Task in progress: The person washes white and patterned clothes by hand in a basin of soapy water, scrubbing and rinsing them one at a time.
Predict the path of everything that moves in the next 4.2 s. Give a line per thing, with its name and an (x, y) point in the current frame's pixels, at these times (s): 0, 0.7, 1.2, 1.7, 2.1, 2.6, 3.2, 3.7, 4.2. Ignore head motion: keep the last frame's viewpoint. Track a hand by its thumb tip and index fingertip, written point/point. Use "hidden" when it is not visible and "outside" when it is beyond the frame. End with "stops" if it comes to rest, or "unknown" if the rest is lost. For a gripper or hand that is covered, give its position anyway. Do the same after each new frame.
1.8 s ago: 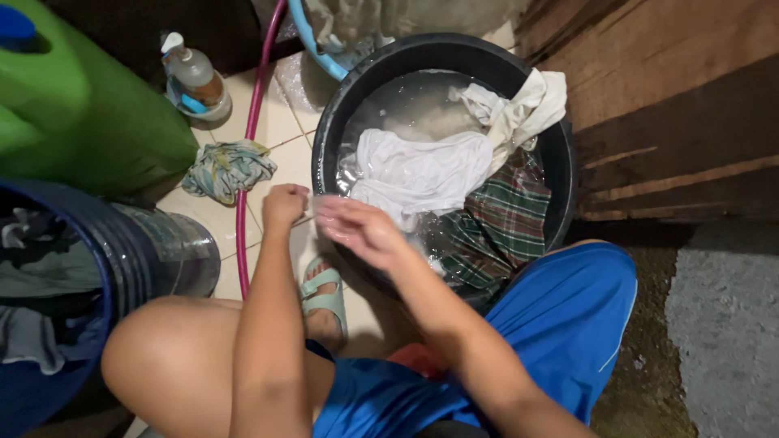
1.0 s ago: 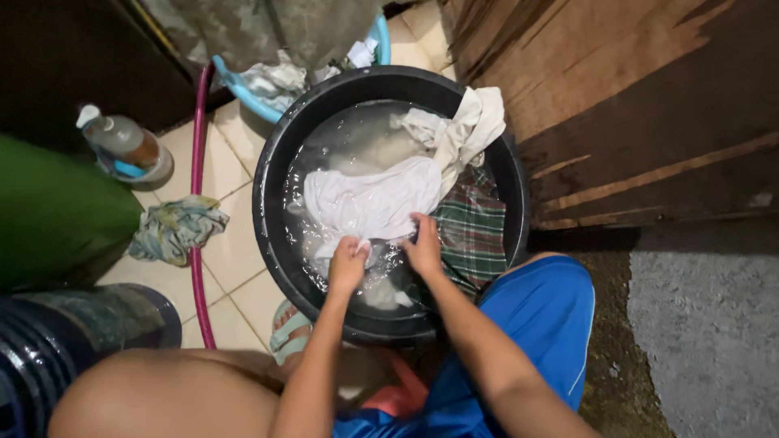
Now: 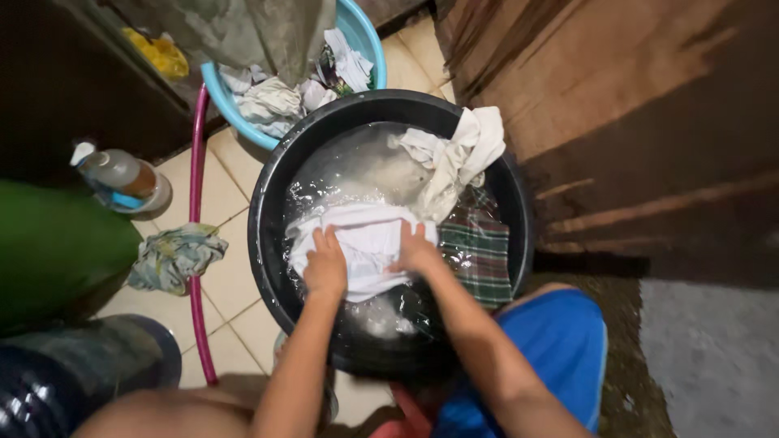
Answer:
white garment with black print: (365, 247) (363, 236) (417, 268) (468, 411) (386, 246) (373, 222) (372, 239) (457, 221) (424, 285)
left hand: (331, 257)/(328, 228) (337, 279)/(334, 251) (359, 244)/(382, 160) (621, 55)/(545, 24) (379, 299)/(371, 240) (365, 277)/(367, 253) (339, 315)/(333, 258) (388, 215)/(376, 170) (405, 320)/(428, 245)
right hand: (390, 271)/(405, 216) (379, 273)/(389, 239) (434, 194)/(441, 124) (516, 228)/(530, 84) (402, 252)/(394, 234) (379, 261)/(385, 245) (358, 293)/(364, 282) (632, 198)/(612, 174) (404, 229)/(382, 231)

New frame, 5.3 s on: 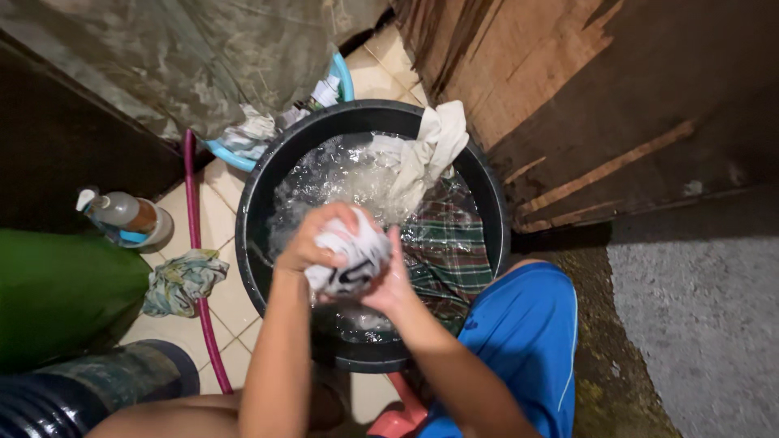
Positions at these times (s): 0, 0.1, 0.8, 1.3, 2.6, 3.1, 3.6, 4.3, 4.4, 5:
white garment with black print: (351, 255) (360, 268) (355, 271) (384, 328) (386, 269) (382, 252) (382, 240) (403, 207) (402, 195) (287, 83)
left hand: (339, 263)/(349, 232) (349, 278)/(359, 248) (354, 227)/(371, 229) (410, 289)/(406, 296) (325, 315)/(328, 289) (212, 304)/(222, 282) (257, 288)/(257, 284) (168, 218)/(178, 221) (131, 225)/(139, 227) (170, 241)/(170, 232)
right hand: (391, 225)/(346, 225) (388, 222)/(349, 217) (315, 316)/(331, 300) (365, 421)/(364, 407) (396, 271)/(380, 253) (392, 263)/(372, 246) (392, 253)/(363, 222) (402, 195)/(381, 173) (409, 178)/(388, 156) (295, 60)/(272, 26)

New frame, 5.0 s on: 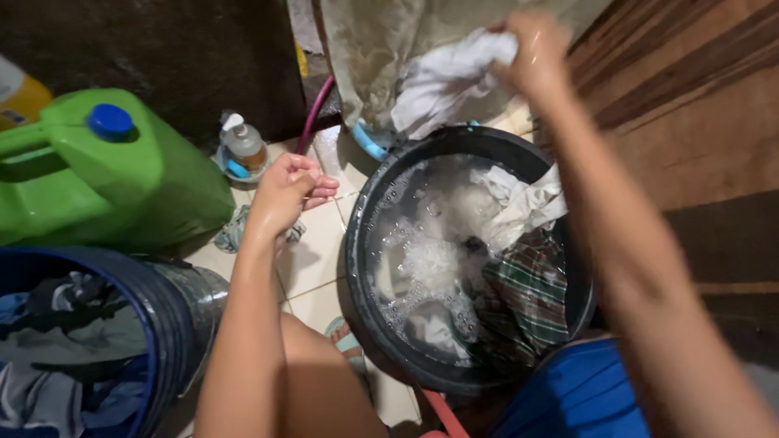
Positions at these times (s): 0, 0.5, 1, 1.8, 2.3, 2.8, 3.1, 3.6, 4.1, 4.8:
white garment with black print: (448, 79) (427, 104) stops
left hand: (313, 176)/(314, 167) (298, 166)/(300, 162) (261, 189)/(265, 185) (269, 214)/(272, 208) (247, 227)/(251, 225) (282, 179)/(287, 180) (265, 217)/(269, 212) (286, 240)/(287, 228) (313, 233)/(319, 226) (317, 253)/(312, 236)
right hand: (493, 65)/(494, 29) outside (322, 360)/(330, 345) (277, 339)/(298, 326) (300, 315)/(314, 301) (289, 296)/(295, 292) (294, 307)/(311, 296) (411, 264)/(406, 263) (372, 249)/(352, 254) (496, 243)/(498, 238)

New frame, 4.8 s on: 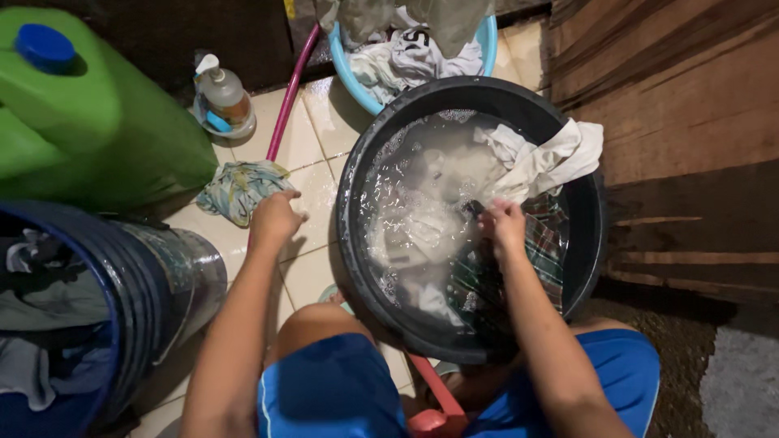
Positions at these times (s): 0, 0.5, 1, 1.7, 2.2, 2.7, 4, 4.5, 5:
white and navy sock: (472, 211) (472, 211) (446, 234) (431, 244) (468, 222) (458, 233) (452, 237) (481, 233) (487, 233)
left hand: (302, 218)/(296, 199) (316, 210)/(321, 199) (377, 190)/(374, 168) (425, 215)/(431, 222) (421, 194)/(426, 191) (434, 198)/(440, 194) (408, 220)/(410, 219) (384, 193)/(378, 192) (296, 132)/(304, 138)
right hand: (492, 210)/(495, 204) (381, 215)/(367, 208) (442, 245)/(445, 233) (450, 214)/(446, 222) (515, 199)/(514, 205) (459, 240)/(449, 217) (454, 242)/(455, 235) (484, 223)/(473, 215) (501, 226)/(480, 214)

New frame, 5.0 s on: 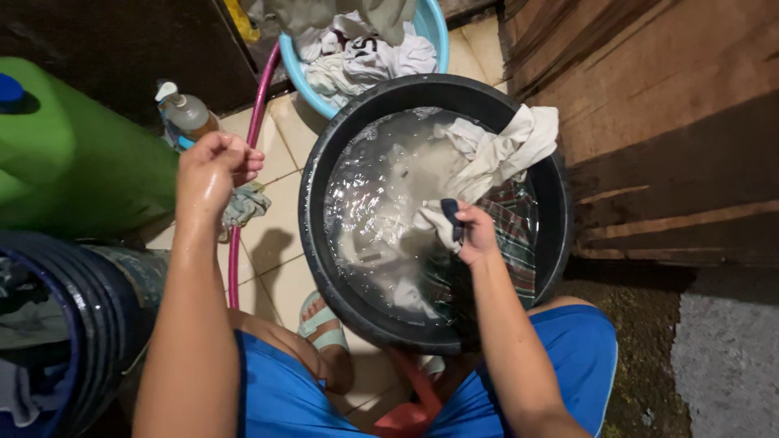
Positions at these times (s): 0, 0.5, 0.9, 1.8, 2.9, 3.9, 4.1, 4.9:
white and navy sock: (446, 221) (444, 219) (412, 236) (370, 233) (374, 254) (388, 201) (398, 208) (406, 246)
left hand: (239, 143)/(248, 148) (278, 161)/(286, 168) (259, 175)/(263, 182) (260, 238)/(251, 237) (279, 220)/(284, 211) (370, 182)/(397, 188) (381, 179)/(364, 170) (367, 203)/(335, 185)
right hand: (460, 213)/(439, 205) (471, 222)/(441, 209) (422, 227)/(424, 224) (371, 216)/(371, 209) (373, 264)/(373, 251) (386, 199)/(388, 172) (390, 196)/(392, 175) (416, 218)/(397, 233)

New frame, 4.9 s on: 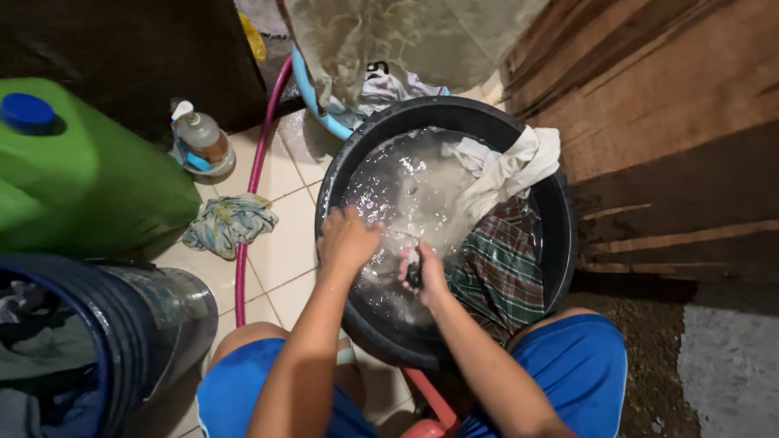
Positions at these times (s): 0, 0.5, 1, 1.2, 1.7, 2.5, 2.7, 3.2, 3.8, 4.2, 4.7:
white and navy sock: (414, 268) (349, 177) (339, 38) (339, 58) hidden hidden hidden hidden hidden hidden hidden
small white cloth: hidden hidden hidden hidden hidden (408, 249) (405, 256) (408, 235) (391, 213) stops
long cream garment: (506, 172) (506, 172) (506, 172) (506, 172) (506, 172) (506, 172) (506, 172) (495, 180) (472, 220) (464, 218) (454, 235)
left hand: (381, 226)/(349, 208) (342, 248)/(303, 215) (353, 252)/(309, 217) (355, 254)/(309, 220) (354, 248)/(303, 221) (409, 265)/(410, 260) (414, 274)/(410, 266) (393, 200)/(394, 195) (392, 256)/(389, 239) (371, 270)/(372, 264) (370, 284)/(374, 272)
right hand: (424, 240)/(405, 255) (350, 170)/(343, 160) (343, 47)/(343, 58) (365, 83)/(365, 86) (394, 245)/(396, 232) (430, 295)/(436, 288) (416, 293)/(421, 279) (427, 269)/(445, 244) (392, 303)/(387, 294) (419, 281)/(410, 274) (520, 224)/(524, 207)

